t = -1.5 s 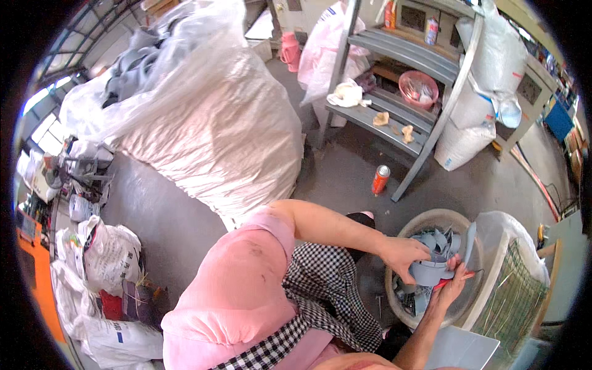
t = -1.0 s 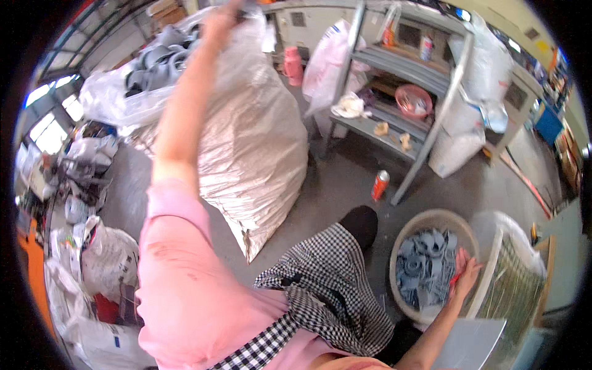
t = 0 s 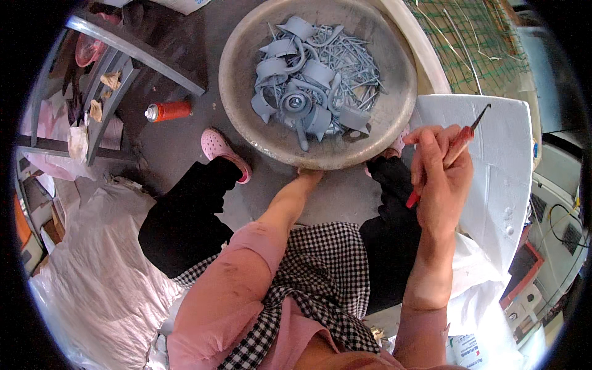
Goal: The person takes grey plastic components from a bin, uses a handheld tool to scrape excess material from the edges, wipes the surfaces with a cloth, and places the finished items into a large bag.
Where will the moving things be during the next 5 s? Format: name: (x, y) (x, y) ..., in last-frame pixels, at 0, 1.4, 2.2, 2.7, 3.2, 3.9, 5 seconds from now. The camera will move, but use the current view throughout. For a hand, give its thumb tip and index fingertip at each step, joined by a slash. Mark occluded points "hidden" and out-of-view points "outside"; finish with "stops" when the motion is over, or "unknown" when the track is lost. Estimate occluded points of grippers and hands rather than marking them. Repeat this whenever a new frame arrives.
red-handled trimming knife: (453, 153) (442, 121) (390, 111) (379, 95) (388, 90) (399, 99) (379, 136)
grey plastic jug top with handle: (271, 70) (278, 78) (298, 91) (307, 74) (327, 68) (336, 75) (357, 90)
left hand: (320, 161)/(321, 148) (263, 99)/(260, 69) (261, 121)/(256, 90) (291, 108)/(270, 65) (343, 137)/(346, 99) (333, 156)/(287, 68) (119, 68)/(107, 81)
right hand: (429, 131)/(431, 143) (420, 99)/(425, 113) (358, 113)/(360, 80) (350, 95)/(349, 83) (359, 92)/(374, 96) (385, 107)/(371, 82) (366, 96)/(368, 78)

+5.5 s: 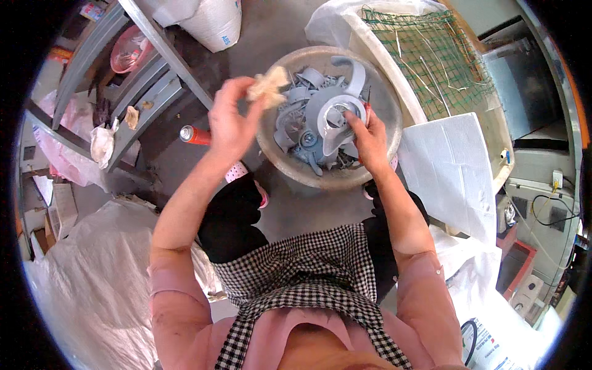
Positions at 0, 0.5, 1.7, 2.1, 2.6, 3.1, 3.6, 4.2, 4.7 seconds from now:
red-handled trimming knife: (367, 111) (369, 119) (384, 124) (389, 120) (393, 117) (399, 120) (391, 116) (379, 132) (385, 137)
grey plastic jug top with handle: (337, 113) (343, 126) (358, 130) (355, 121) (359, 116) (368, 114) (361, 119) (352, 110) (367, 120)
small yellowish cloth: (268, 87) (353, 127) (387, 142) (363, 159) (378, 154) (382, 136) (363, 124) (186, 109) (167, 90)
left hand: (255, 98)/(250, 83) (334, 127)/(335, 112) (357, 136)/(358, 129) (340, 159)/(341, 153) (355, 149)/(355, 146) (360, 132)/(362, 128) (346, 131)/(349, 128) (189, 105)/(186, 105) (163, 89)/(155, 91)
right hand: (347, 116)/(350, 105) (352, 122)/(358, 103) (364, 130)/(368, 106) (372, 123)/(366, 109) (374, 119)/(368, 104) (380, 119)/(374, 107) (379, 114)/(373, 106) (376, 110)/(366, 109) (382, 116)/(375, 114)

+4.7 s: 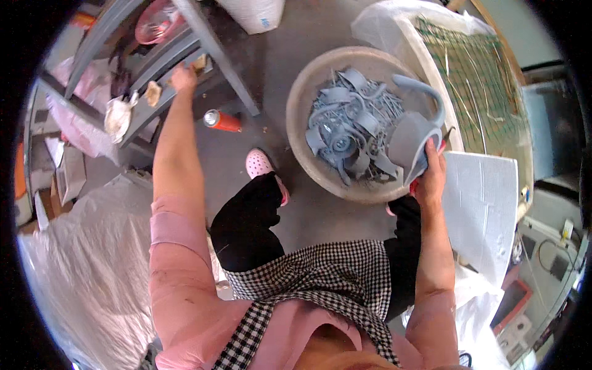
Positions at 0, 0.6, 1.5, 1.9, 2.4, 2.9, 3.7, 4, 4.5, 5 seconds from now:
red-handled trimming knife: (429, 164) (418, 157) (403, 149) (404, 147) (406, 147) (405, 154) (409, 156) (393, 156) (389, 161) (385, 166)
grey plastic jug top with handle: (414, 142) (394, 166) hidden hidden hidden hidden hidden hidden hidden hidden
grey plastic jug top with handle: (339, 95) (339, 95) (350, 112) (366, 127) (368, 123) (384, 113) (379, 109) (342, 85) (373, 152) (382, 163)
left hand: (195, 63)/(185, 63) (326, 103)/(328, 83) (352, 142)/(354, 122) (367, 164)/(379, 144) (371, 154)/(379, 140) (374, 158)/(345, 99) (365, 121)/(382, 118) (332, 93)/(347, 85) (370, 123)/(384, 129) (376, 129)/(390, 135)
right hand: (432, 142)/(422, 135) (404, 158)/(413, 152) (386, 144)/(388, 140) (387, 142)/(387, 150) (390, 146)/(399, 138) (386, 149)/(424, 129) (382, 152)/(422, 134) (377, 161)/(394, 135) (396, 160)/(398, 148) (391, 179)/(386, 168)

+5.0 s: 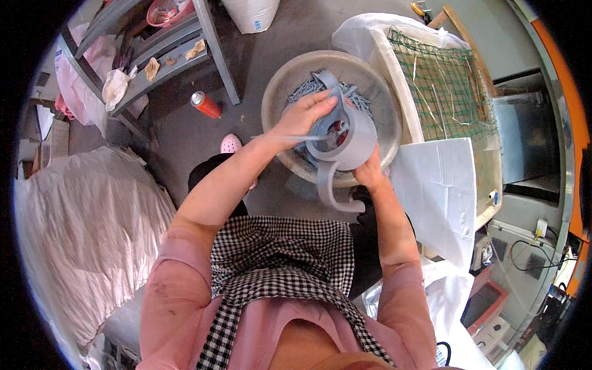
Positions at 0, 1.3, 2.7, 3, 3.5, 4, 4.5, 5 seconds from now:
red-handled trimming knife: (342, 135) (338, 163) (386, 136) (373, 147) (360, 141) (357, 142) stops
grey plastic jug top with handle: (340, 136) (336, 132) (323, 140) stops
left hand: (332, 96)/(346, 106) (329, 96)/(341, 102) (293, 110)/(287, 106) (258, 133)/(255, 123) (276, 132)/(271, 124) (244, 110)/(240, 110) (308, 88)/(318, 79) (314, 93)/(319, 77)
right hand: (347, 146)/(343, 137) (336, 158)/(331, 145) (386, 137)/(391, 144) (373, 145)/(380, 153) (360, 141)/(368, 148) (358, 145)/(366, 149) stops

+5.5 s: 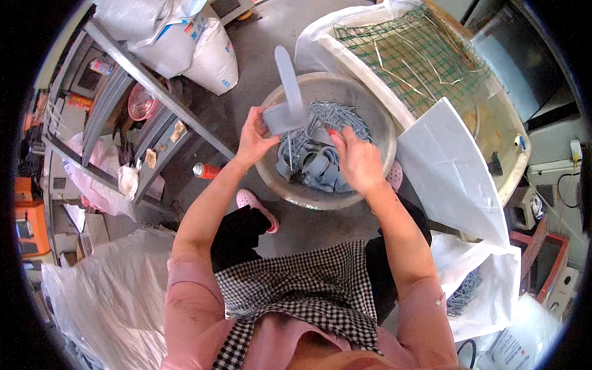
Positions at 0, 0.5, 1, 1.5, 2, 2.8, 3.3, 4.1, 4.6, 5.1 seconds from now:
red-handled trimming knife: (333, 133) (344, 123) (334, 122) (335, 127) (323, 137) (354, 127) (356, 116) (337, 122) (329, 162) (325, 171)
grey plastic jug top with handle: (283, 117) (288, 135) (288, 130) (300, 130) (292, 133) (280, 119) (289, 131) (273, 142) (283, 154) (291, 166)
left hand: (281, 137)/(272, 111) (283, 156)/(269, 125) (280, 146)/(269, 123) (283, 140)/(284, 127) (295, 151)/(303, 137) (263, 131)/(280, 126) (267, 133)/(282, 126) (249, 133)/(271, 123) (252, 132)/(276, 127) (263, 135)/(291, 137)
right hand: (335, 139)/(345, 141) (341, 128)/(348, 134) (324, 133)/(335, 129) (311, 138)/(328, 131) (298, 154)/(324, 129) (331, 126)/(352, 118) (340, 118)/(354, 107) (341, 128)/(340, 128) (323, 148)/(322, 147) (320, 165)/(308, 153)

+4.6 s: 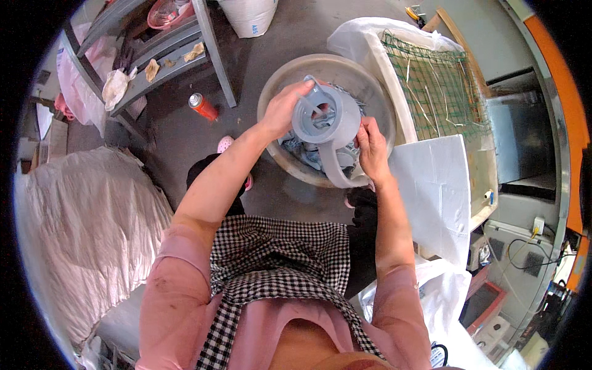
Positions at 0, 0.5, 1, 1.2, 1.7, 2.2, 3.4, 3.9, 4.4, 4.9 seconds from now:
red-handled trimming knife: (357, 141) (354, 148) (351, 156) (350, 149) (347, 135) hidden (350, 116) (352, 157) hidden hidden
grey plastic jug top with handle: (326, 116) (330, 129) (321, 144) (329, 139) (343, 138) (350, 122) (350, 118) (348, 119) (352, 116) (339, 104)
left hand: (309, 82)/(328, 89) (320, 90)/(341, 104) (321, 98)/(339, 114) (325, 94)/(342, 111) (336, 96)/(347, 111) (334, 84)/(348, 97) (342, 77)/(357, 94) (337, 77)/(353, 94) (344, 73)/(361, 94) (326, 76)/(334, 88)
right hand: (358, 127)/(355, 125) (350, 140)/(345, 126) (344, 149)/(348, 145) (343, 146)/(345, 137) (334, 150)/(338, 132) (348, 143)/(342, 127) (349, 141)/(345, 128) (346, 147)/(343, 142) (352, 145)/(346, 135) (352, 132)/(347, 141)

